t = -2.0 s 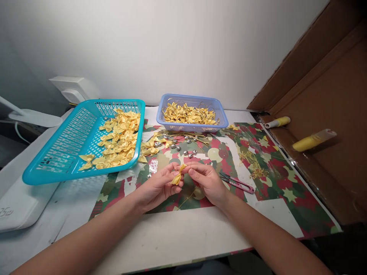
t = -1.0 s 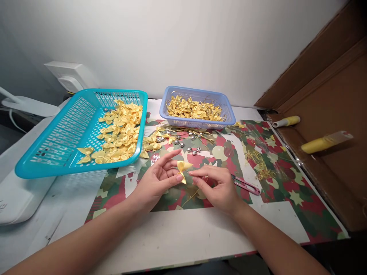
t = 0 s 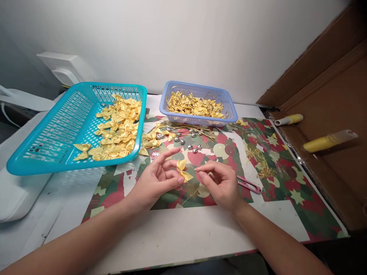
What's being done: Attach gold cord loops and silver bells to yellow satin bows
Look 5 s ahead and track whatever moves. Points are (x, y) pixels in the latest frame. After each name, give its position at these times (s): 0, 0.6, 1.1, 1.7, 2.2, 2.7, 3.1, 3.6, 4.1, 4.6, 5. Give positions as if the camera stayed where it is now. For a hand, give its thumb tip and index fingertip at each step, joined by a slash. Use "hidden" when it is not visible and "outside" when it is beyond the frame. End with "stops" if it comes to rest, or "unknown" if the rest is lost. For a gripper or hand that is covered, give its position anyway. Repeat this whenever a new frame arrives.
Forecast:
yellow satin bow: (183, 170) (175, 171) (177, 177) (184, 176) (185, 178) (188, 173) (187, 169) (189, 171) (186, 175) (183, 167) (185, 170)
needle with gold thread: (195, 170) (196, 172) (194, 175) (190, 177) (192, 177) (196, 172) (196, 170) (195, 170) (191, 173) stops
left hand: (185, 177)/(181, 151) (183, 176)/(180, 177) (181, 180)/(180, 180) (181, 174)/(185, 176) (187, 184)/(191, 173) (184, 177)/(187, 159) (185, 174)/(180, 175) (186, 173)/(182, 177) (189, 175)/(183, 174) (182, 173)/(183, 162) (182, 176)/(185, 164)
right hand: (201, 172)/(196, 174) (203, 175)/(199, 178) (197, 176)/(194, 179) (190, 179)/(187, 183) (193, 177)/(191, 181) (199, 170)/(194, 172) (198, 170)/(194, 172) (194, 170)/(191, 169) (191, 173)/(187, 172) (195, 181)/(188, 182) (196, 178)/(189, 181)

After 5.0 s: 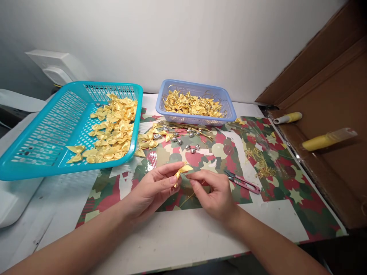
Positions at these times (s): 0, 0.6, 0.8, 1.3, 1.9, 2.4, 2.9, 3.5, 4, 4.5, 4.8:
yellow satin bow: (182, 172) (181, 173) (182, 173) (181, 172) (180, 172) (180, 173) (180, 174) (181, 180) (182, 177) (182, 178) (183, 175)
left hand: (179, 179)/(183, 166) (179, 179)/(183, 166) (182, 182)/(185, 168) (180, 181)/(182, 166) (180, 181)/(182, 166) (180, 181)/(183, 166) (181, 183)/(185, 167) (185, 186)/(189, 171) (184, 185)/(188, 170) (185, 185)/(188, 170) (186, 181)/(188, 168)
right hand: (193, 180)/(186, 183) (194, 180)/(186, 183) (194, 181)/(185, 185) (195, 181)/(186, 183) (195, 181)/(186, 184) (196, 181)/(185, 185) (196, 182)/(185, 187) (189, 182)/(185, 190) (191, 181)/(186, 189) (191, 182)/(185, 190) (195, 174)/(192, 168)

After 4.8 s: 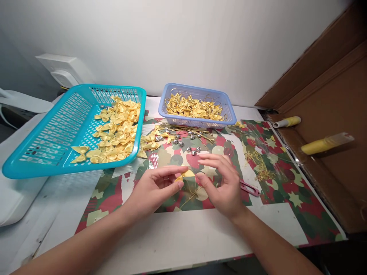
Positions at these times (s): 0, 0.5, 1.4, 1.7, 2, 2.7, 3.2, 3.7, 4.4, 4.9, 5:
yellow satin bow: (184, 176) (187, 180) (183, 185) (183, 185) (183, 185) (183, 185) (183, 185) (183, 185) (183, 172) (188, 173) (190, 176)
needle with gold thread: (194, 176) (207, 173) (236, 154) (205, 159) (204, 165) (200, 172) (201, 172) (203, 174) (229, 166) (196, 174) (193, 178)
small silver bell: (189, 150) (189, 150) (189, 150) (195, 153) (197, 162) (195, 169) (195, 169) (203, 178) (218, 197) hidden hidden
left hand: (187, 182)/(189, 169) (186, 183)/(194, 172) (190, 158)/(194, 148) (199, 152)/(199, 151) (203, 164)/(204, 163) (201, 176)/(202, 169) (199, 171)/(200, 166) (201, 171)/(200, 171) (179, 171)/(177, 175) (188, 175)/(185, 177) (191, 179)/(190, 180)
right hand: (196, 175)/(193, 170) (209, 171)/(207, 176) (249, 157)/(247, 158) (208, 162)/(204, 160) (205, 169)/(205, 166) (200, 172)/(204, 173) (200, 175)/(209, 169) (201, 175)/(200, 179) (244, 161)/(231, 168) (199, 176)/(192, 180) (196, 176)/(190, 181)

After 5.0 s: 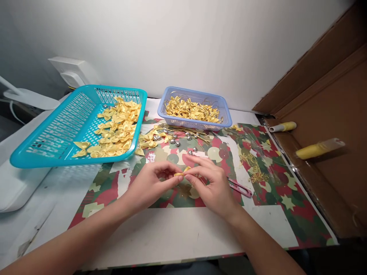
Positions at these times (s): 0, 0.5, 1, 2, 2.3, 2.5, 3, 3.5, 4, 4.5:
yellow satin bow: (182, 173) (183, 173) (181, 173) (180, 174) (181, 174) (180, 174) (181, 174) (181, 175) (178, 174) (180, 181)
left hand: (184, 177)/(184, 178) (181, 174)/(176, 176) (180, 176)/(174, 178) (176, 177)/(172, 181) (176, 177)/(172, 181) (177, 177)/(172, 181) (177, 177)/(173, 181) (176, 179)/(174, 183) (173, 177)/(170, 181) (176, 183)/(175, 189)
right hand: (188, 174)/(182, 177) (189, 173)/(191, 186) (188, 178)/(193, 191) (188, 181)/(193, 191) (187, 181)/(193, 191) (188, 181)/(193, 191) (187, 181)/(193, 191) (186, 179)/(186, 192) (177, 196)/(185, 189) (179, 180)/(179, 178)

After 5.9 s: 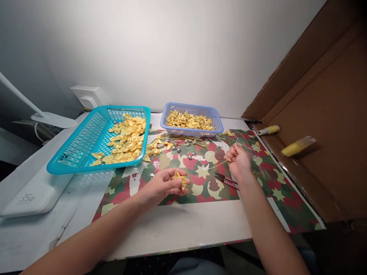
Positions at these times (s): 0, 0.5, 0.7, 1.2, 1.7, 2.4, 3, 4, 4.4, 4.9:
yellow satin bow: (181, 180) (180, 182) (181, 185) (185, 199) (193, 213) (190, 209) (187, 206) (186, 213) stops
needle with gold thread: (236, 143) (233, 147) (235, 147) (221, 126) (187, 123) (187, 122) (184, 129) (196, 126) (207, 114) hidden
small silver bell: hidden (177, 183) (179, 187) (184, 201) (190, 216) hidden hidden hidden (183, 218) (183, 218)
left hand: (185, 180)/(185, 176) (185, 188)/(177, 180) (186, 191)/(178, 184) (189, 203)/(190, 200) (191, 216)/(191, 214) (197, 251)/(200, 206) (189, 239)/(198, 211) (186, 211)/(183, 212) (179, 223)/(174, 207) (208, 193)/(195, 161)
right hand: (232, 143)/(238, 152) (232, 145)/(239, 152) (234, 145)/(242, 151) (220, 125)/(226, 131) (186, 123)/(189, 125) (185, 122)/(186, 127) (183, 130)/(183, 134) (195, 125)/(195, 128) (201, 115)/(204, 121) (282, 60)/(272, 88)

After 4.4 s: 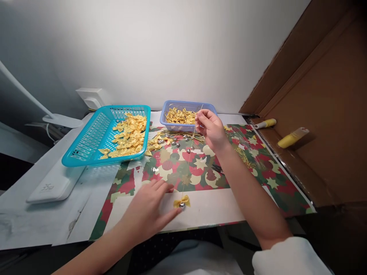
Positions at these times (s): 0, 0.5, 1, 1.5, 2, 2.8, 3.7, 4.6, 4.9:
needle with gold thread: (201, 108) (257, 41) (193, 100) (182, 124) (190, 135) hidden hidden hidden hidden
short gold cord: hidden hidden hidden hidden hidden (173, 145) (177, 158) (180, 162) (184, 163)
left hand: (178, 208)/(174, 194) (203, 180)/(191, 152) (202, 194)/(204, 175) (172, 181)/(178, 178) (172, 136)/(174, 140) (169, 150)/(170, 155) (178, 153)/(174, 155) (182, 160)/(175, 160) (183, 164)/(182, 159)
right hand: (195, 110)/(199, 116) (243, 60)/(238, 82) (192, 107)/(193, 114) (181, 124)/(181, 128) (191, 135)/(189, 138) (195, 147)/(193, 145) (180, 164)/(181, 164) (182, 162)/(181, 161) (183, 161)/(183, 163)

